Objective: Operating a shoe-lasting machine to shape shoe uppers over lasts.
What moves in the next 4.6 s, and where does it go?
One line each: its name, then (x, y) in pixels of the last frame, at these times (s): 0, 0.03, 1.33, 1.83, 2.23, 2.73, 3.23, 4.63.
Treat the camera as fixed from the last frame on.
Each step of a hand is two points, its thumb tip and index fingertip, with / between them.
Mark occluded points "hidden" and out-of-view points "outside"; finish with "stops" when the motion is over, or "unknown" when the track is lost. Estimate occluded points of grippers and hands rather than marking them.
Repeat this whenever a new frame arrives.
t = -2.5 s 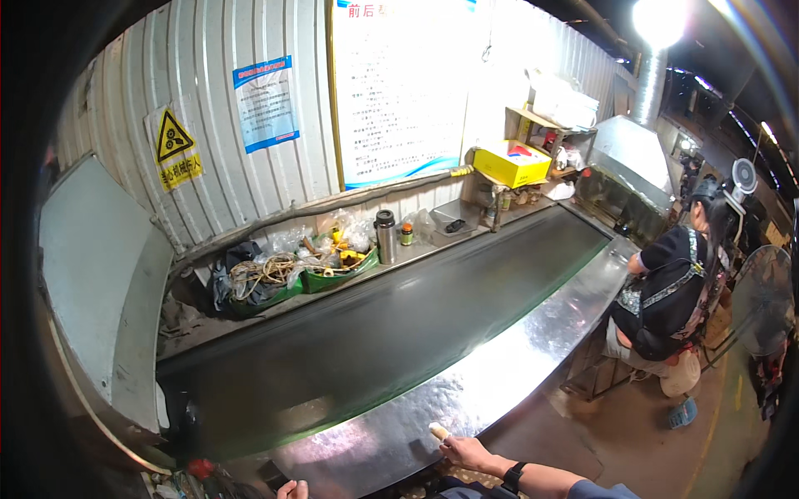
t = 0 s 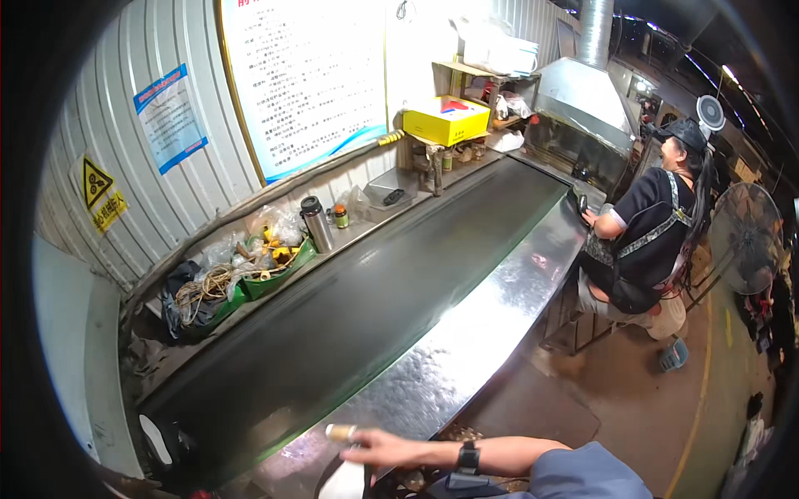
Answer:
black shoe on last with white insole: (343, 480) (347, 470) (461, 252) stops
black leather shoe upper: (180, 443) (180, 443) hidden (275, 396) (287, 390) (362, 417) (331, 455) (323, 450)
green shoe last with white insole: (155, 439) (155, 439) (155, 439) (188, 443) (223, 445) (283, 441) (332, 457) (339, 466)
left hand: outside outside (210, 429)/(205, 424) unknown
right hand: (345, 452)/(335, 439) (351, 434)/(341, 420) (311, 429)/(321, 402) (318, 409)/(334, 399) (301, 396)/(321, 378) (431, 401)/(431, 395) (439, 427)/(431, 412) (400, 485)/(385, 465)

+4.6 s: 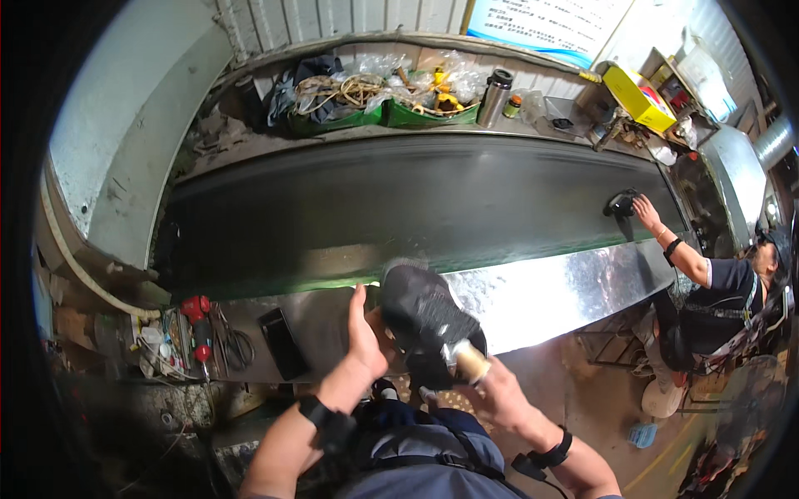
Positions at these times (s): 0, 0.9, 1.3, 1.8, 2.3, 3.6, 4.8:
black leather shoe upper: (427, 322) (409, 349) (380, 380) outside outside outside outside
green shoe last with white insole: (390, 339) (435, 378) (417, 410) outside outside outside outside
left hand: (378, 290)/(413, 302) (401, 312)/(368, 298) (353, 334)/(340, 334) outside outside outside outside
right hand: (458, 391)/(459, 363) (429, 396)/(438, 353) (417, 397)/(413, 359) outside outside outside outside

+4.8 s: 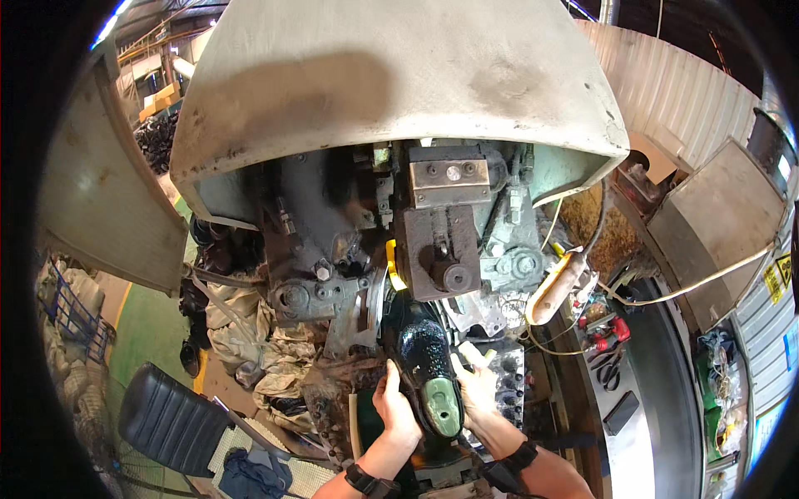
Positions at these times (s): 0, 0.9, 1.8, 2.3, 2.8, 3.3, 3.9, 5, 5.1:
black leather shoe upper: (421, 349) (421, 349) hidden hidden hidden hidden hidden hidden (588, 409)
green shoe last with white insole: (441, 405) (447, 413) hidden hidden hidden hidden hidden hidden (544, 425)
left hand: (388, 362)/(403, 365) (393, 373)/(408, 384) (415, 416)/(422, 427) (577, 485)/(576, 481) (592, 446)/(598, 428) (602, 417)/(612, 387) (602, 414)/(609, 385) (460, 392)/(457, 366) (433, 391)/(411, 365)
right hand: (450, 359)/(453, 349) (453, 363)/(457, 349) (588, 475)/(606, 458) outside outside outside outside (607, 482)/(619, 468) (606, 476)/(620, 461)

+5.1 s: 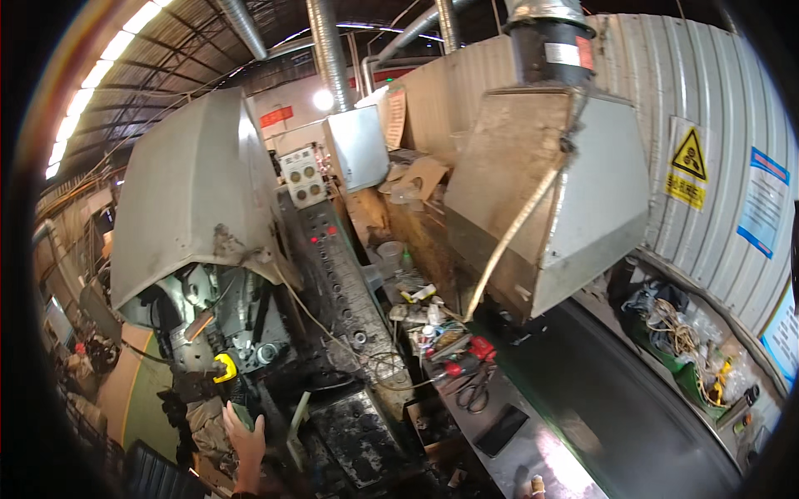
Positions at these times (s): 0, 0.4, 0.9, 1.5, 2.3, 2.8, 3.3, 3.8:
black leather shoe upper: (237, 399) (238, 392) (286, 420) (530, 488) hidden hidden hidden hidden
green shoe last with white insole: (241, 415) (240, 410) (284, 430) (469, 495) hidden hidden hidden hidden
black leather shoe upper: (522, 329) (522, 329) (522, 329) (522, 329) (522, 329) (539, 326) (589, 413) (611, 485)
green shoe last with white insole: (556, 306) (556, 306) (556, 306) (556, 306) (556, 306) (556, 306) (521, 281) hidden
left hand: (261, 422)/(231, 400) (263, 424)/(224, 401) (273, 418)/(273, 411) (440, 470)/(464, 477) (518, 460)/(521, 444) (519, 355)/(532, 336) (519, 321)/(521, 310) (510, 330)/(512, 317)
right hand: outside/(541, 481) outside/(535, 484) (515, 495)/(521, 485) outside/(565, 460) outside outside/(583, 495) (581, 443)/(588, 456) outside

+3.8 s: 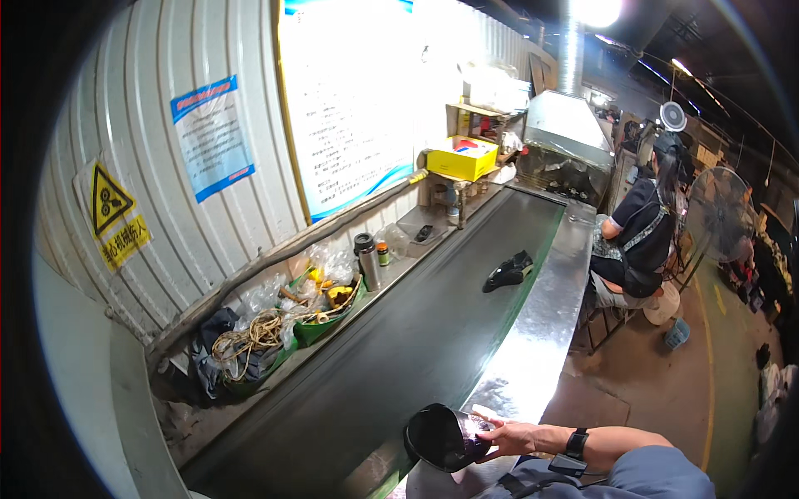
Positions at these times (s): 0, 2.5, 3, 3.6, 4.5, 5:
black leather shoe upper: (446, 437) outside hidden hidden hidden hidden
right hand: (478, 435)/(471, 418) outside unknown

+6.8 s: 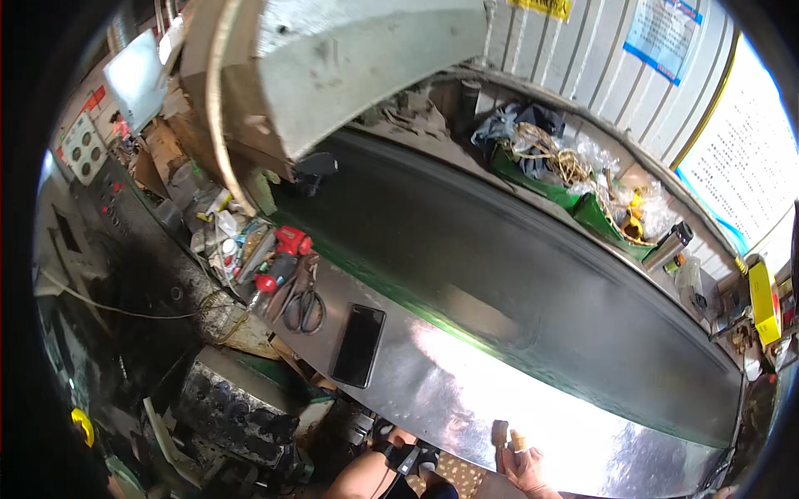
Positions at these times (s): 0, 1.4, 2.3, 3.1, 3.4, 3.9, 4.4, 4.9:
black leather shoe upper: hidden hidden hidden (110, 456) (297, 460) (519, 440) (673, 385) (673, 385)
green shoe last with white insole: hidden hidden hidden (126, 473) (313, 473) (505, 452) (685, 397) (685, 397)
black leather shoe upper: (312, 171) (312, 171) (312, 171) (312, 171) (312, 171) (312, 171) (312, 171) (337, 169)
left hand: (428, 405)/(434, 403) (423, 419)/(427, 418) (308, 451)/(309, 450) (140, 470)/(133, 463) (241, 469)/(268, 457) (391, 433)/(400, 436) (404, 435)/(399, 421) (348, 235)/(340, 198)
right hand: (504, 452)/(511, 434) (503, 462)/(511, 449) (503, 450)/(510, 445) (381, 443)/(385, 432) (361, 449)/(382, 367) (586, 421)/(594, 399) (532, 404)/(523, 397) (507, 388)/(518, 368)

